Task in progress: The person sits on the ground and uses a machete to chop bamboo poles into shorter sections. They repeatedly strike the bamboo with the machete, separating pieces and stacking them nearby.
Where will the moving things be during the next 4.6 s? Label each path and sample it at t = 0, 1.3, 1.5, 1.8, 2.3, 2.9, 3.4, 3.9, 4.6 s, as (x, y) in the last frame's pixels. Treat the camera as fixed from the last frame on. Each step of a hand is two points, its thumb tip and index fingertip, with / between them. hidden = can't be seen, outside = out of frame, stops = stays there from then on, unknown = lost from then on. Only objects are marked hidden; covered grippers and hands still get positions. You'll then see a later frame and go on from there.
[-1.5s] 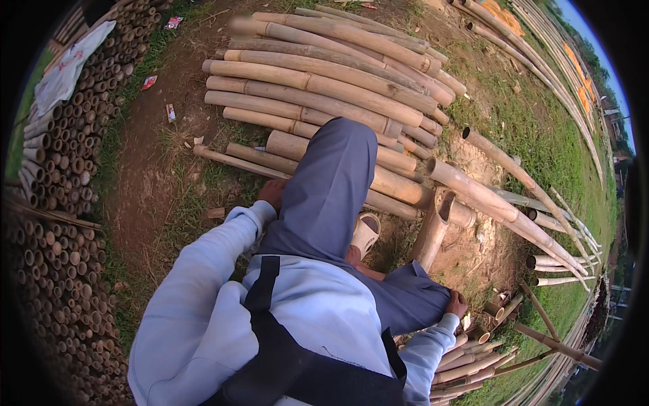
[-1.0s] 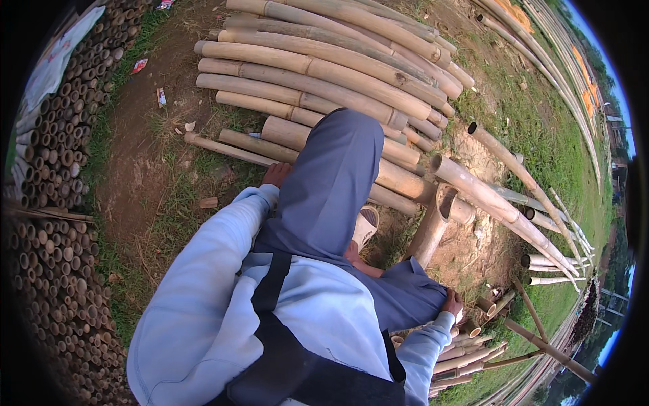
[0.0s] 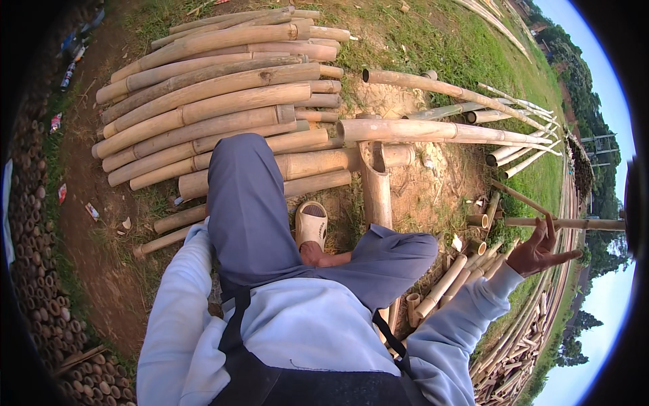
long pale bamboo pole: (446, 133) (446, 133) (446, 133) (446, 133) (446, 133) (443, 131) (448, 130) (446, 131) (410, 115)
grey-green cut bamboo section: (203, 213) (205, 93) (210, 70) (205, 64) (211, 58) stops
left hand: (223, 213)/(221, 202) (176, 112)/(180, 86) (182, 81)/(189, 57) (180, 71)/(189, 47) (269, 128)/(276, 112) (363, 133)/(365, 113) (405, 141)/(403, 115) (404, 136)/(401, 116) (244, 135)/(247, 102)
right hand: (537, 222)/(570, 245) (425, 245)/(445, 233) (425, 245)/(443, 233) (425, 244)/(444, 232) (417, 238)/(429, 232) (410, 236)/(413, 234) stops

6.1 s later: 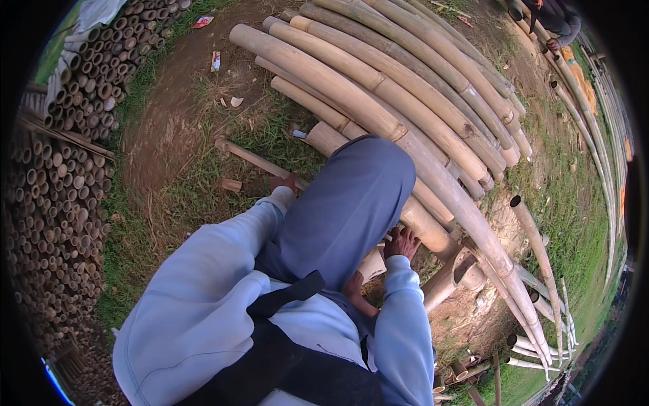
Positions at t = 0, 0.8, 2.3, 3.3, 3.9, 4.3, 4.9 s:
long pale bamboo pole: (446, 188) (446, 188) (471, 220) (491, 235) (492, 238) (493, 236) (488, 235)
thin bamboo measuring stick: (289, 178) (297, 69) (362, 101) (399, 121) (402, 122) (388, 108) (382, 110)
left hand: (296, 171)/(282, 179) (299, 67)/(297, 72) (396, 163)/(415, 139) (446, 197)/(462, 174) (446, 193)/(458, 171) (445, 197)/(463, 175) (450, 193)/(471, 179)
right hand: (387, 241)/(395, 231) (408, 204)/(416, 181) (428, 184)/(442, 160) (481, 311)/(492, 299) (357, 345)/(367, 348) (433, 353)/(440, 352) (455, 160)/(478, 165)

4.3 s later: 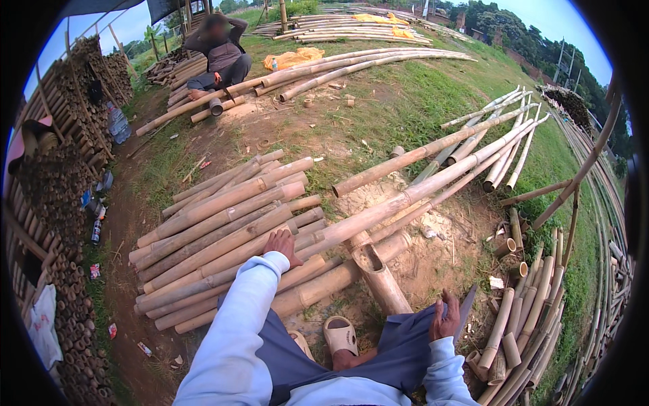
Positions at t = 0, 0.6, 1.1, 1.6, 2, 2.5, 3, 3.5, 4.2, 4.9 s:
hand saw with black handle: (464, 313) (464, 313) hidden hidden hidden hidden (501, 303) (339, 246) (334, 253) (323, 234)
long pale bamboo pole: (355, 223) (351, 227) (340, 232) (336, 234) (341, 233) (341, 232) (346, 228) stops
right hand: (438, 302)/(442, 294) (265, 252)/(281, 230) (269, 243)/(277, 232) (410, 283)/(415, 272) (452, 351)/(462, 341) (437, 360)/(448, 354) (485, 357)/(490, 354) (371, 300)/(375, 294) (364, 311)/(368, 305) (352, 285)/(356, 285)

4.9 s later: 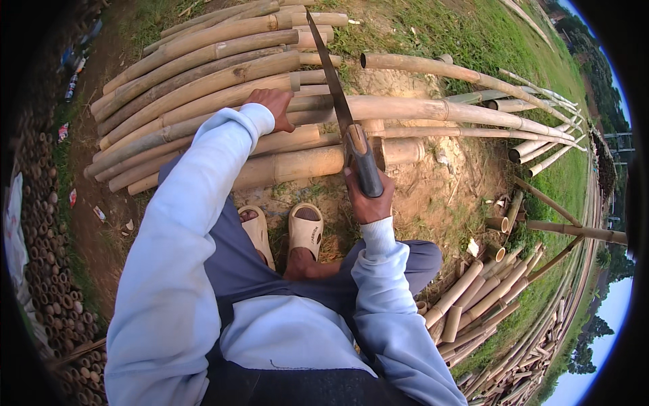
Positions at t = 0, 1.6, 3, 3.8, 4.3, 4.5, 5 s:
hand saw with black handle: (341, 105) (341, 106) (341, 99) (348, 153) (352, 181) (339, 101) (341, 113)
thin bamboo measuring stick: (201, 124) (204, 127) (234, 235) (254, 197) stops
left hand: (289, 125)/(287, 100) (308, 104)/(282, 109) (290, 101)/(283, 95) (303, 104)/(285, 104) stops
right hand: (347, 183)/(351, 184) (344, 191)/(350, 191) (347, 161)/(350, 166) (354, 232)/(358, 224) (356, 258)/(359, 246) (342, 172)/(345, 175) (343, 184)/(347, 186)

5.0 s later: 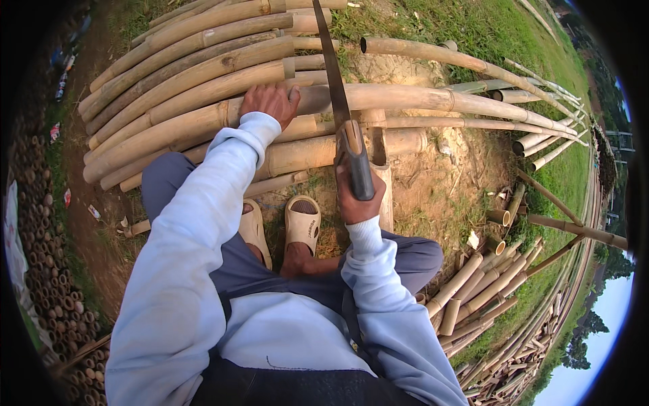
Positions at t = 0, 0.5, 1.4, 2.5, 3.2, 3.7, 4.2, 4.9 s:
hand saw with black handle: (340, 104) (347, 132) (339, 94) (345, 108) (338, 101) (338, 104) (337, 105) (342, 104)
left hand: (296, 88)/(278, 97) (296, 90)/(279, 95) (282, 84)/(270, 76) (177, 109)/(172, 116) (181, 112)/(179, 119) (186, 123)/(185, 121) (188, 122)/(187, 118) (197, 117)/(193, 116)
right hand: (341, 180)/(346, 182) (353, 214)/(357, 210) (343, 164)/(346, 169) (349, 191)/(354, 197) (343, 181)/(346, 175) (342, 187)/(346, 183) (341, 188)/(345, 182) (352, 180)/(354, 178)

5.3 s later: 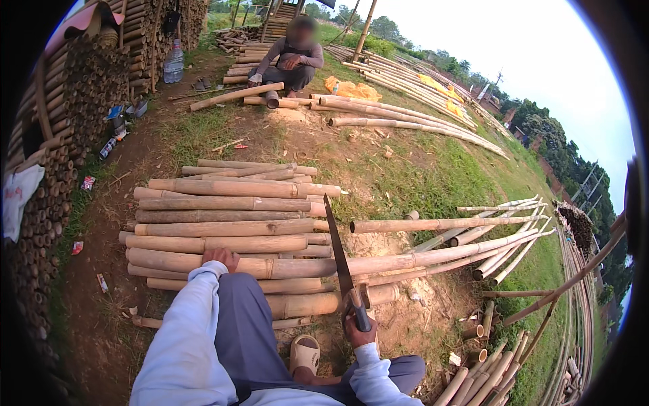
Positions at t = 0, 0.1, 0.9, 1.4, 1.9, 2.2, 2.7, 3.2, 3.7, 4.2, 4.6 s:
long pale bamboo pole: (360, 266) (359, 265) (353, 266) (358, 266) (361, 265) (362, 265) (362, 265) (347, 262) (337, 260) (347, 265) (347, 265)
left hand: (236, 255)/(228, 259) (234, 255)/(226, 259) (225, 255)/(216, 255) (226, 253)/(221, 255) (233, 251)/(225, 256) (234, 253)/(226, 256) (234, 252)/(226, 255) (222, 246)/(211, 250) (217, 246)/(206, 248) (222, 251)/(216, 254) (226, 252)/(217, 256)

